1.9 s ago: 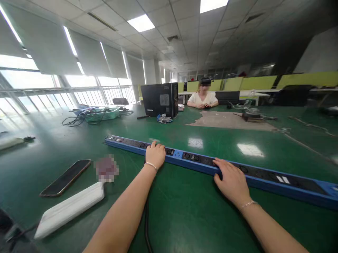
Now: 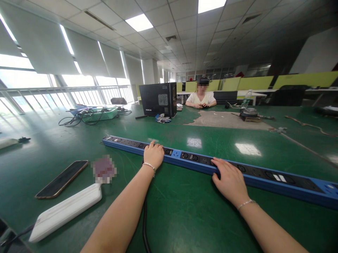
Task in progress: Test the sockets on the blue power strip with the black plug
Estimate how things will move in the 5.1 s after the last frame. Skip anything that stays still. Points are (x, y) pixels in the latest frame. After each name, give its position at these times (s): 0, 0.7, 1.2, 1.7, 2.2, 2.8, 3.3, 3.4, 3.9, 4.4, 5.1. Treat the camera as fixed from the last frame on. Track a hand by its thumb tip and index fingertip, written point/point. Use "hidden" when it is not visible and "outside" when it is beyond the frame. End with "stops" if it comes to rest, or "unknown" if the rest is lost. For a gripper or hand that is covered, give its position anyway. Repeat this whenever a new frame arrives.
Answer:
black plug with power cord: hidden hidden hidden hidden (154, 148) (156, 141) (173, 149) (174, 149) (175, 149) (176, 150) (187, 138)
left hand: (163, 149)/(163, 148) (163, 149)/(163, 148) (162, 149)/(163, 147) (155, 148)/(154, 146) (154, 148)/(152, 146) (155, 140)/(154, 140) (172, 147)/(171, 146) (173, 148)/(173, 147) (175, 148)/(173, 149) (177, 150)/(175, 150) (189, 137)/(184, 137)

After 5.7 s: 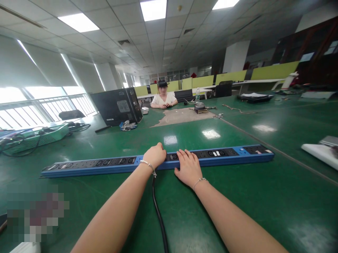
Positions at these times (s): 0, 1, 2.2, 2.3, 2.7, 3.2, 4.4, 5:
black plug with power cord: (164, 154) (163, 158) (167, 156) (167, 156) (196, 147) (207, 150) (208, 154) (208, 153)
left hand: (163, 151)/(162, 151) (156, 158)/(157, 154) (162, 162)/(158, 153) (162, 163)/(158, 153) stops
right hand: (177, 167)/(176, 153) (161, 158)/(158, 155) (163, 154)/(166, 151) (163, 152)/(165, 150) (190, 144)/(189, 142) (201, 148)/(201, 146) (202, 153)/(205, 147) (202, 153)/(205, 147)

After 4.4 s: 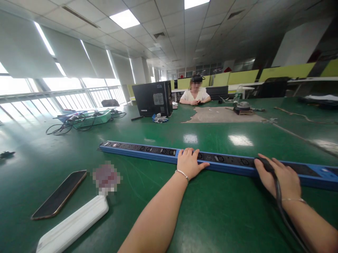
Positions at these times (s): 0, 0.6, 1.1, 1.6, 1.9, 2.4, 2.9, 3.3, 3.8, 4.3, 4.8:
black plug with power cord: (265, 164) (265, 164) (292, 158) (319, 166) (317, 166) (316, 169) outside outside outside (319, 168) (312, 169)
right hand: (257, 162)/(259, 155) (258, 162)/(259, 156) (293, 160)/(287, 154) (316, 163)/(305, 159) (314, 163)/(304, 159) (304, 165)/(299, 161) outside (323, 167)/(314, 163) outside (313, 163)/(303, 160) (304, 166)/(300, 161)

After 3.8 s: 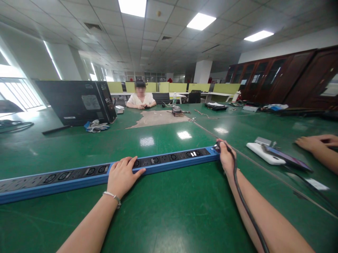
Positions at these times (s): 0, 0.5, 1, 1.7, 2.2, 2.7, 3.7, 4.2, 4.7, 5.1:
black plug with power cord: (220, 146) (209, 148) (207, 150) (192, 149) (185, 151) (185, 156) (173, 152) (168, 152) (157, 154) (149, 157)
right hand: (221, 144)/(216, 141) (206, 146)/(203, 145) (204, 150)/(203, 146) (190, 148)/(189, 143) (180, 151)/(180, 149) (180, 155)/(181, 149) (170, 151)/(169, 149) (163, 150)/(163, 151) (153, 151)/(153, 149) (143, 154)/(142, 156)

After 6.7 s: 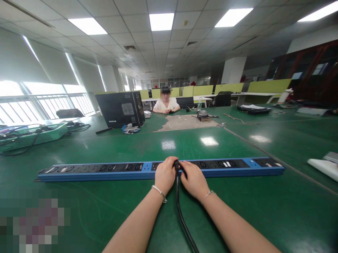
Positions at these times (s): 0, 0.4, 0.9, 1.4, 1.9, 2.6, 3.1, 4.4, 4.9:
black plug with power cord: (177, 165) (175, 166) (176, 167) (176, 166) (134, 159) (145, 167) (144, 166) (115, 168) (116, 167)
left hand: (175, 166)/(177, 160) (177, 166)/(176, 162) (178, 168)/(178, 162) (177, 167)/(177, 162) (139, 158)/(136, 154) (149, 168)/(149, 162) (149, 167)/(148, 161) (119, 169)/(119, 161) (119, 170)/(120, 162)

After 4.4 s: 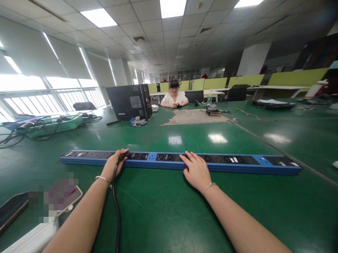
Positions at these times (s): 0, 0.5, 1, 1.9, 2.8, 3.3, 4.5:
black plug with power cord: (123, 155) (124, 155) (145, 151) (150, 158) (163, 153) (177, 155) (178, 159)
left hand: (127, 157)/(127, 150) (127, 157)/(128, 151) (146, 153)/(146, 146) (151, 158)/(154, 153) (167, 154)/(165, 149) (178, 156)/(178, 150) (174, 162)/(176, 154)
right hand: (188, 167)/(181, 156) (188, 167)/(181, 156) (188, 167)/(181, 155) (188, 167)/(181, 156) (187, 167)/(183, 154) (187, 167)/(183, 154) (177, 159)/(174, 152)

